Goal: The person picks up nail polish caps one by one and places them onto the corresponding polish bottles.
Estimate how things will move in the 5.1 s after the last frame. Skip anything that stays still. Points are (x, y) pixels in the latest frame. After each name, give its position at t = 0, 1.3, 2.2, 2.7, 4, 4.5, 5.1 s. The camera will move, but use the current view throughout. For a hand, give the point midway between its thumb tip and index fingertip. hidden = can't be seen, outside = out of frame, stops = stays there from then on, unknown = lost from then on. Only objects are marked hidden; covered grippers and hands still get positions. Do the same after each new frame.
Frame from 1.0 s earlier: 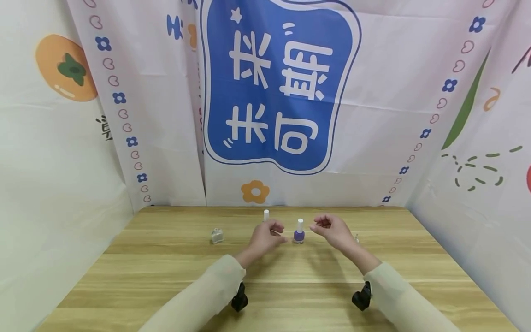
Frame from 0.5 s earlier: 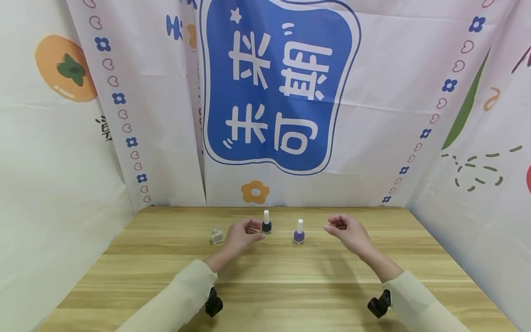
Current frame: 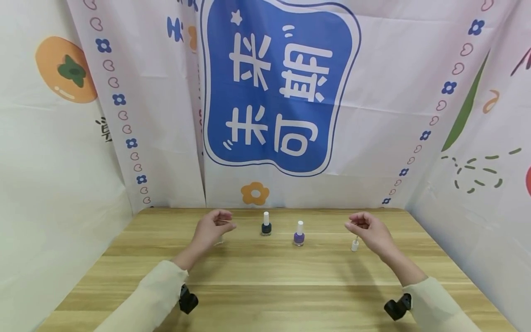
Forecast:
clear glass nail polish bottle: (216, 239) (216, 239) (217, 238) (217, 237) (216, 232) (223, 231) (235, 234)
white nail polish cap with brush: (355, 245) (355, 245) (354, 244) (355, 244) (358, 238) (352, 235) (338, 231)
left hand: (227, 220) (197, 230) (208, 237) (210, 239) (210, 233) (216, 233) (228, 235)
right hand: (339, 221) (352, 240) (344, 246) (346, 247) (348, 241) (342, 237) (328, 232)

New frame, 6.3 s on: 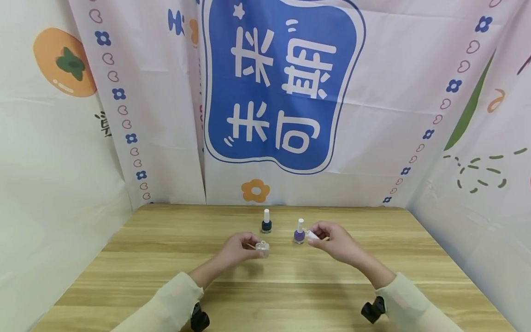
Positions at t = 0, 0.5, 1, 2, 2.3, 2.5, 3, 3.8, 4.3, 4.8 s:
clear glass nail polish bottle: (262, 249) (268, 253) (273, 255) (275, 259) stops
white nail polish cap with brush: (313, 237) (302, 238) (296, 240) (289, 247) (287, 247) (286, 246) (283, 247) (281, 250) stops
left hand: (256, 249) (262, 253) (266, 255) (268, 259) stops
right hand: (300, 238) (290, 240) (283, 244) (278, 252) (277, 253) (276, 253) (273, 254) (273, 256) (271, 256) (269, 249)

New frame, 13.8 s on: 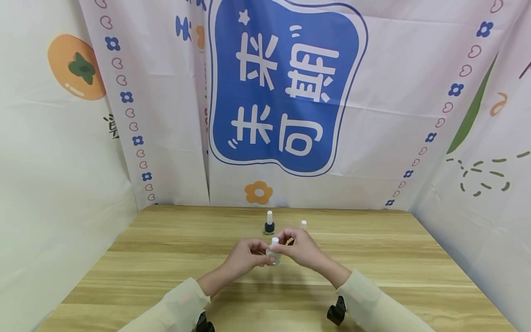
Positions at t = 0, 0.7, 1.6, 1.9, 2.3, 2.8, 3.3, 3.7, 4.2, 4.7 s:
clear glass nail polish bottle: (274, 258) (274, 259) (275, 259) (272, 257) (273, 258) (272, 257) (273, 258) (272, 257) (272, 254) (270, 248)
left hand: (267, 255) (267, 256) (267, 256) (265, 255) (265, 256) (265, 255) (265, 256) (265, 255) (265, 251) (262, 244)

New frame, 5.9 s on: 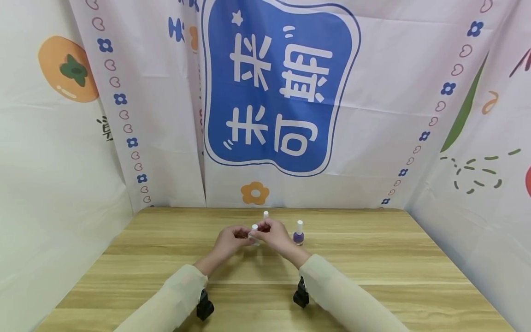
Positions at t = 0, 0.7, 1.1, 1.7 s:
white nail polish cap with brush: (254, 230) (249, 234) (248, 235) (246, 237)
left hand: (247, 237) (241, 240) (240, 242) (238, 244)

